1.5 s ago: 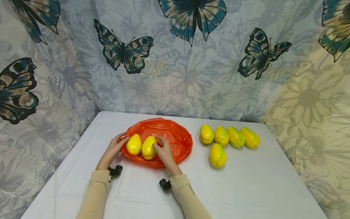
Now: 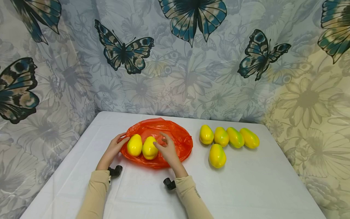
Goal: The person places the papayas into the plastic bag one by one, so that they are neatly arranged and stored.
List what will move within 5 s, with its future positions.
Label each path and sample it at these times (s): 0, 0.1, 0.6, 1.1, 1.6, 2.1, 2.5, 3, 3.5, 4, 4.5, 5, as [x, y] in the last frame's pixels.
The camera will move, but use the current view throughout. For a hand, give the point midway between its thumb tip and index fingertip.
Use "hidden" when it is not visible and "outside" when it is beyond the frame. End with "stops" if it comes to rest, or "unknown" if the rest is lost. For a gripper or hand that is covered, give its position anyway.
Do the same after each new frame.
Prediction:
right hand: [161, 138] [163, 137] [171, 135] [182, 134] [194, 133] [206, 134] [213, 135] [221, 139] [222, 144] [221, 148] stops

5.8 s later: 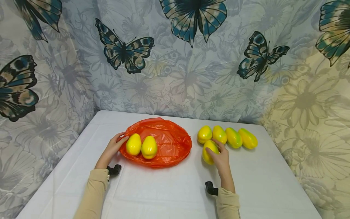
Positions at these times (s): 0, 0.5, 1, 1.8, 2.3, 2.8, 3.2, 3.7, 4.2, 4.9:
yellow papaya: [211, 153] [206, 150] [202, 148] [196, 145] [193, 143] [188, 142] [183, 142] [177, 143] [172, 144] [167, 145]
right hand: [215, 144] [210, 142] [205, 140] [200, 137] [197, 136] [191, 135] [186, 134] [180, 135] [175, 136] [169, 137]

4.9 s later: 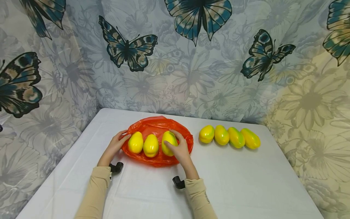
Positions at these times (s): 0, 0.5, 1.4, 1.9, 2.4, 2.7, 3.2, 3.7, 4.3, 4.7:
right hand: [171, 136] [169, 137] [168, 138] [168, 141] [168, 140] [169, 140] [171, 138] [177, 135] [184, 131] [188, 129]

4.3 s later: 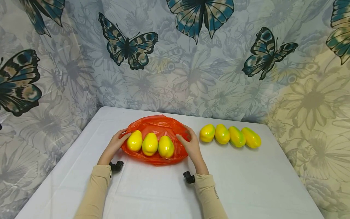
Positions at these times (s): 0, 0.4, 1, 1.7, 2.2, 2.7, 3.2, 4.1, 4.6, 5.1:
yellow papaya: [207, 133] [207, 133] [207, 133] [207, 133] [207, 133] [206, 133] [204, 133] [203, 133] [203, 133] [200, 131]
right hand: [185, 130] [189, 128] [196, 124] [205, 123] [207, 124] [208, 126] [207, 128] stops

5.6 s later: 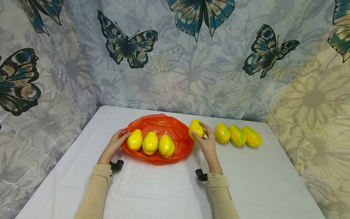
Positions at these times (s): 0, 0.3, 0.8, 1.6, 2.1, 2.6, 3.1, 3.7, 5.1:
yellow papaya: [196, 130] [193, 131] [189, 133] [186, 133] [184, 136] [183, 139] [182, 141] stops
right hand: [201, 128] [197, 129] [193, 130] [189, 131] [187, 134] [186, 137] [185, 139] [185, 141] [202, 129]

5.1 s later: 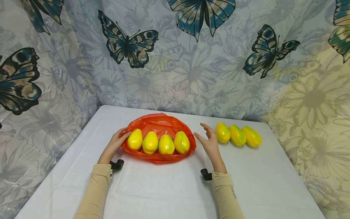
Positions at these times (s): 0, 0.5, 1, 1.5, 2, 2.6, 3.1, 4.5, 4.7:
yellow papaya: [223, 133] [223, 133] [223, 133] [223, 133] [222, 132] [219, 132] [217, 133] [205, 129] [203, 129]
right hand: [202, 129] [211, 125] [220, 123] [226, 124] [226, 125] [223, 128] [223, 131] [211, 128] [208, 127]

